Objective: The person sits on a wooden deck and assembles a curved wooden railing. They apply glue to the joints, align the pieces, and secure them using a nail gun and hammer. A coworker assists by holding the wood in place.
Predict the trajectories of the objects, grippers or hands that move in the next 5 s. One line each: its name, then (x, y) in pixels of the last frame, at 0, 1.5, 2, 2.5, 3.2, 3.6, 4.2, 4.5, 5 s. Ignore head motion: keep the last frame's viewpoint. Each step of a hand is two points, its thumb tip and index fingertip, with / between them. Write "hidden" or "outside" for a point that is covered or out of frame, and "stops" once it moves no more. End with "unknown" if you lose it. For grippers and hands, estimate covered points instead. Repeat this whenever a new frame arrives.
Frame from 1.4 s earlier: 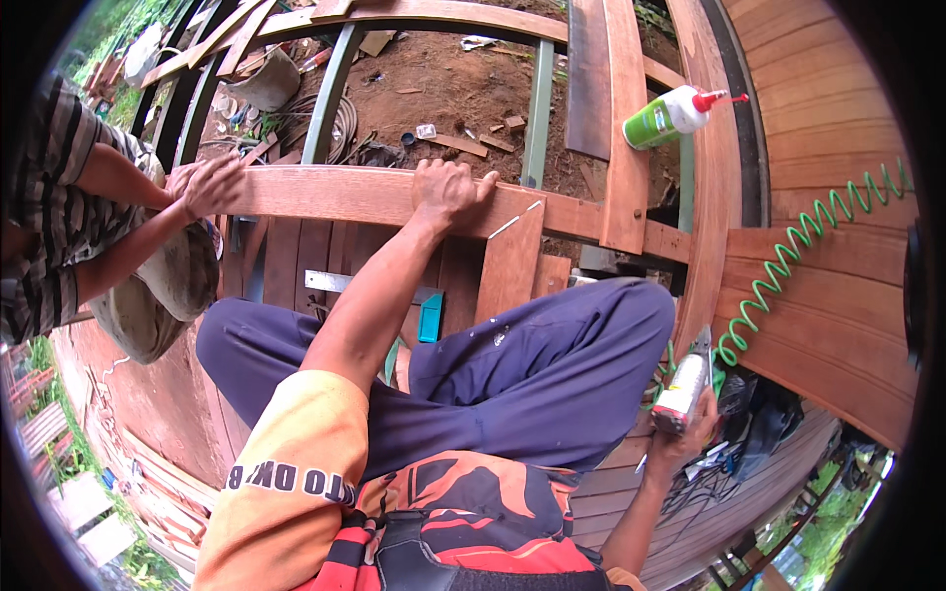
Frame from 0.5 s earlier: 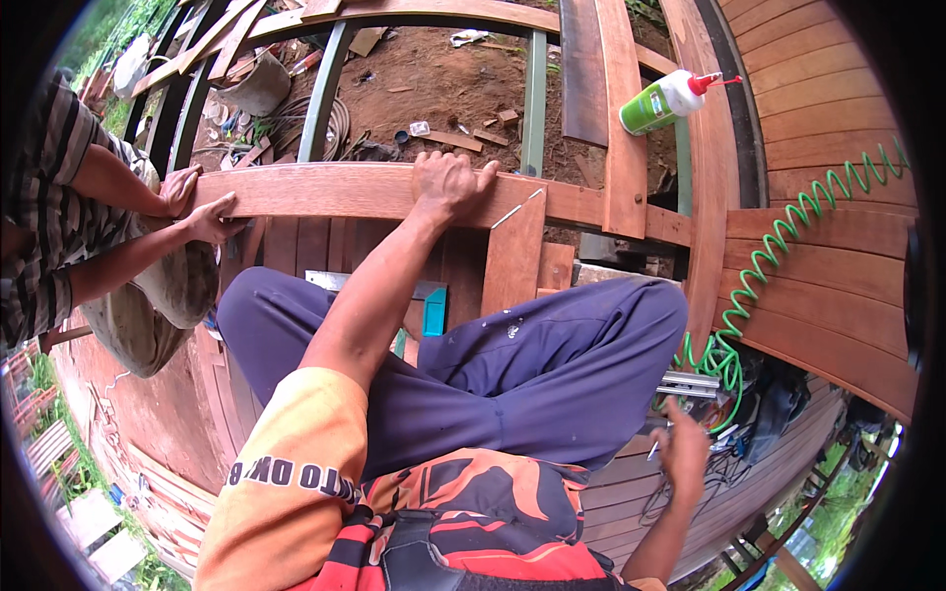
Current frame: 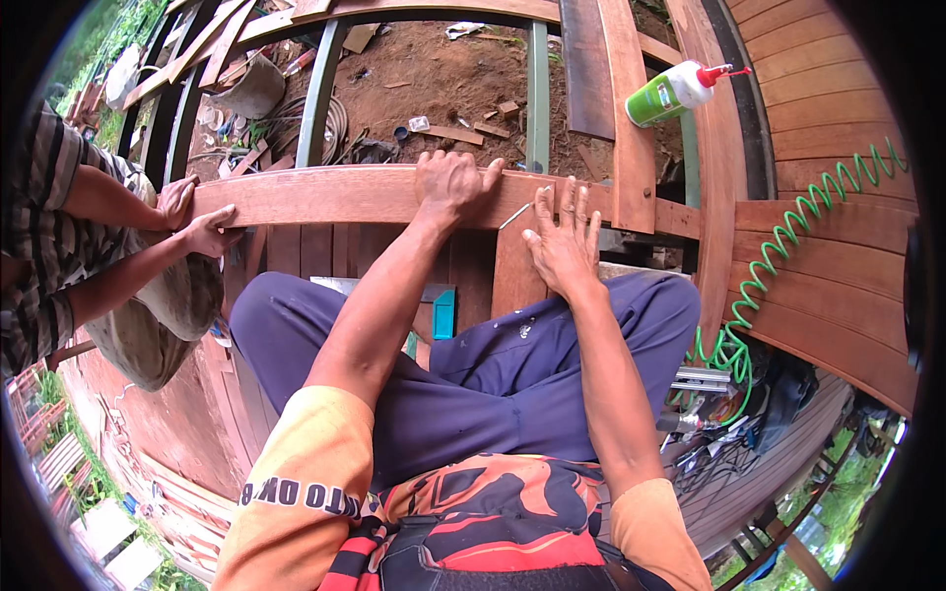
left hand: (502, 164)/(463, 173) (497, 164)/(460, 173) (500, 165)/(462, 173) (500, 164)/(463, 172) (486, 235)/(484, 257) (528, 272)/(510, 280) (524, 268)/(513, 270) (488, 219)/(504, 246) (485, 211)/(494, 250)
right hand: (524, 232)/(538, 185) (566, 224)/(555, 191) (565, 213)/(556, 177) (581, 221)/(576, 187) (591, 314)/(607, 291) (532, 343)/(595, 300) stops

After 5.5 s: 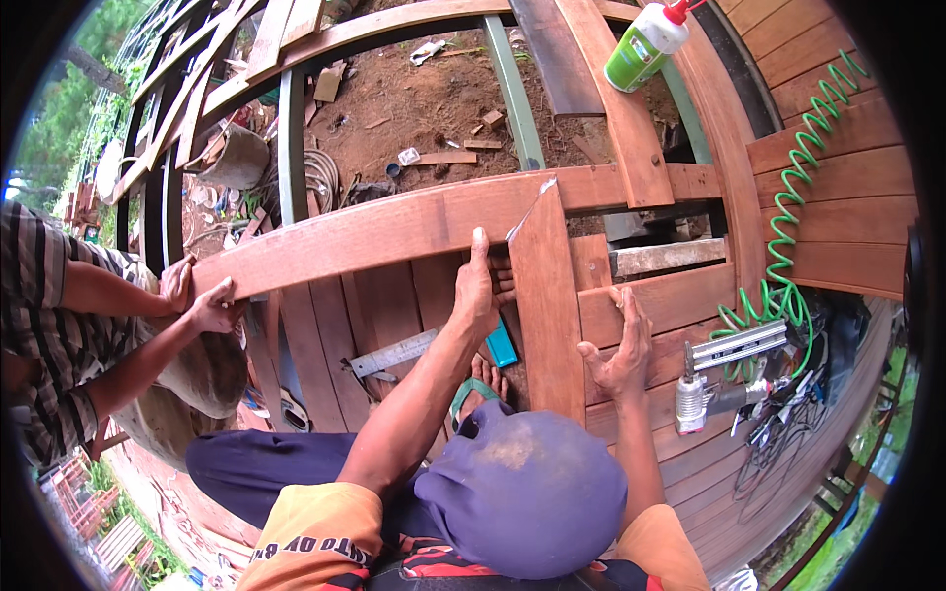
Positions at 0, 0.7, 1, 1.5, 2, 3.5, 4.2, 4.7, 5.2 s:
left hand: (479, 231)/(511, 265) (478, 235)/(515, 271) (465, 249)/(502, 282) (458, 264)/(435, 178) (452, 247)/(439, 188) (464, 200)/(416, 199) (463, 201)/(417, 202) (462, 201)/(417, 196) (513, 356)/(491, 354)
right hand: (576, 346)/(629, 291) (564, 271)/(614, 233) (584, 279)/(623, 243) (499, 311)/(573, 241) (532, 283)/(610, 224) (630, 273)/(651, 252) (645, 370)/(668, 328) (582, 368)/(597, 326) (527, 372)/(533, 340)

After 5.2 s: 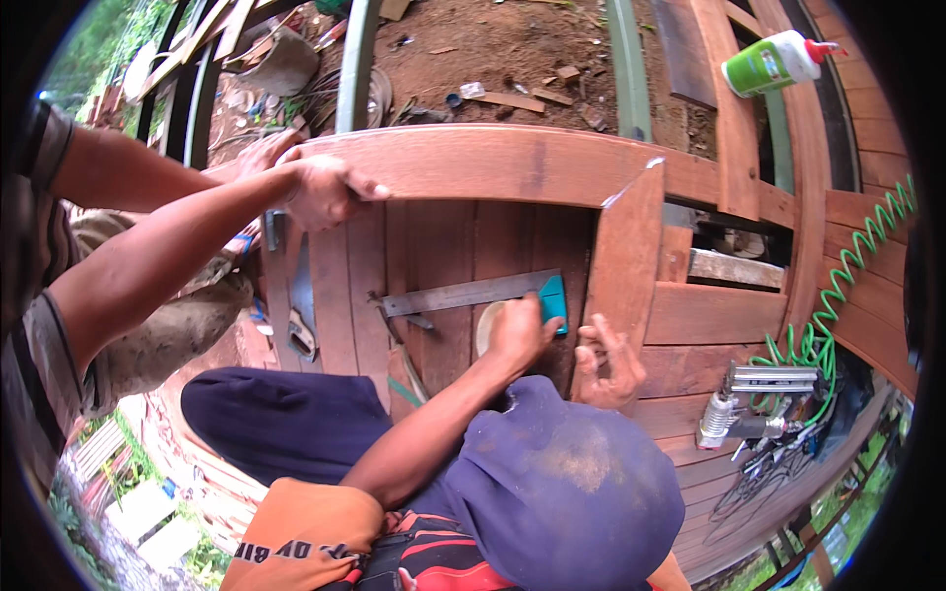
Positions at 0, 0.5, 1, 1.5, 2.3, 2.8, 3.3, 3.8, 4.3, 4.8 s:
steel try square with teal handle: (488, 291) (490, 274) (510, 265) (508, 233) (496, 221) (495, 223) (507, 222) (502, 219) (505, 276) (503, 252)
left hand: (559, 323)/(536, 315) (566, 309)/(533, 292) (570, 306)/(564, 293) (587, 276)/(585, 268) (601, 268)/(594, 261) (603, 269)/(597, 257) (593, 264)/(591, 261) (573, 275)/(574, 251) (544, 323)/(540, 322) (335, 219)/(354, 223)
right hand: (582, 348)/(599, 316) (579, 333)/(599, 300) (619, 338)/(640, 308) (632, 324)/(653, 296) (637, 319)/(661, 290) (641, 316)/(665, 288) (629, 317)/(657, 288) (648, 343)/(673, 291) (741, 433)/(758, 405) (740, 419)/(756, 396)

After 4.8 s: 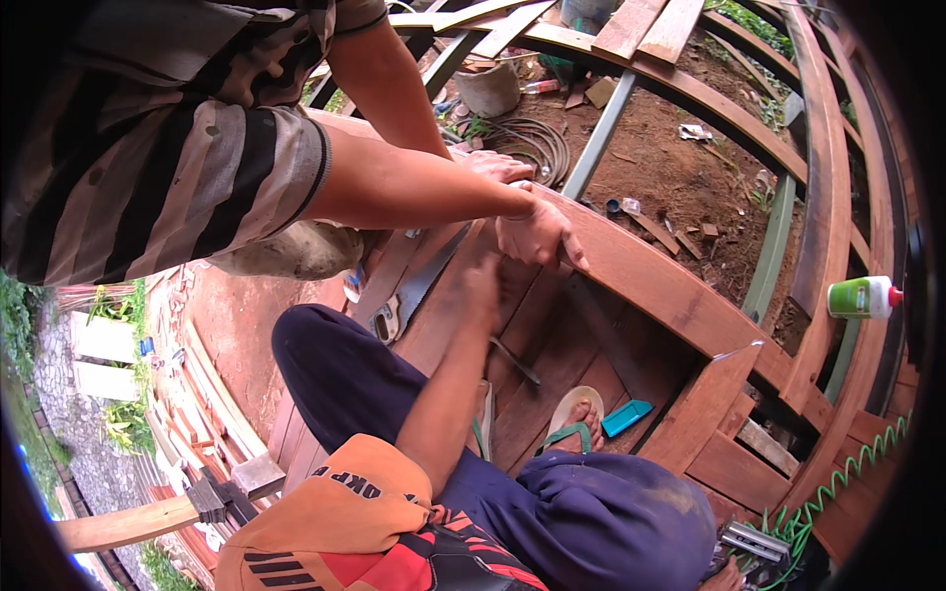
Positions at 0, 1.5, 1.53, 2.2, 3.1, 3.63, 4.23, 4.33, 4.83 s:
pneumatic nail gun: (746, 550) (605, 197) (604, 193) (599, 194) (611, 188) (812, 365) (800, 350) (794, 340) (756, 316)
left hand: (501, 252)/(510, 264) (439, 158)/(440, 157) (438, 158)/(439, 158) (448, 163)/(435, 164) (428, 159)/(431, 165) (678, 262)/(658, 209) (684, 285)/(652, 259) (685, 282)/(653, 257) (694, 280)/(659, 257)
right hand: (707, 573)/(729, 558) (628, 238)/(627, 194) (627, 236)/(626, 192) (624, 236)/(621, 194) (644, 239)/(624, 173) (801, 428)/(823, 399) (778, 426)/(800, 405) (778, 406)/(800, 380) (759, 346)/(780, 299)

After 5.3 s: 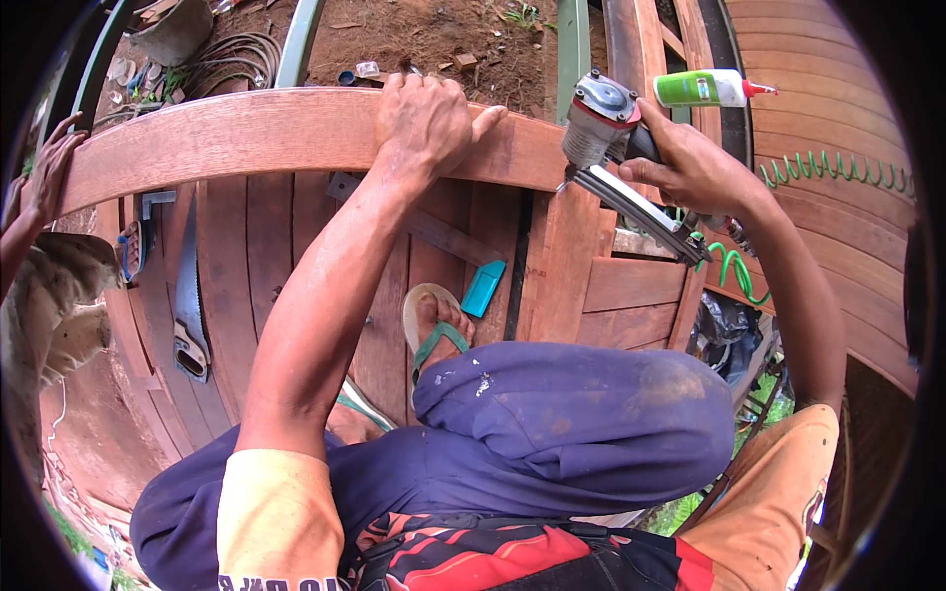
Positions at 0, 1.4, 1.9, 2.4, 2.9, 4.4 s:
pneumatic nail gun: (613, 140) (613, 137) (658, 155) (609, 154) (665, 237) (631, 188)
right hand: (622, 164)/(618, 99) (628, 167)/(626, 111) (667, 192)/(667, 131) (620, 188)/(618, 133) (663, 273)/(666, 234) (646, 215)/(655, 167)

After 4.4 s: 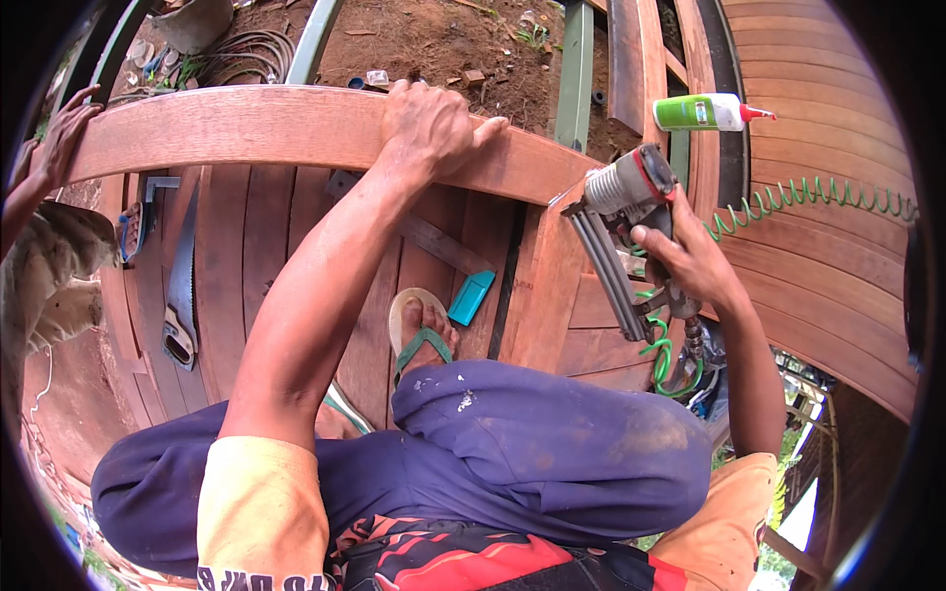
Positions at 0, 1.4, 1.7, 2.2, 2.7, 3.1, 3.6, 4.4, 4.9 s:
pneumatic nail gun: (624, 207) (612, 375) stops
metal pincers: hidden (288, 329) (458, 363) (609, 231) (617, 211) (614, 207) (611, 207) (609, 202) (600, 205)
left hand: (501, 124)/(443, 123) (269, 310)/(273, 318) (336, 407)/(346, 433) (623, 240)/(638, 275) (621, 207)/(649, 227) (609, 207)/(645, 224) (613, 202)/(648, 223) (605, 204)/(635, 232) (654, 225)/(636, 153)
right hand: (637, 233)/(649, 188) (518, 339)/(527, 293) (405, 314)/(403, 216) (645, 301)/(646, 221) (658, 236)/(643, 193) (649, 229)/(630, 186) (652, 224)/(639, 184) (647, 216)/(629, 177) (660, 219)/(661, 203)

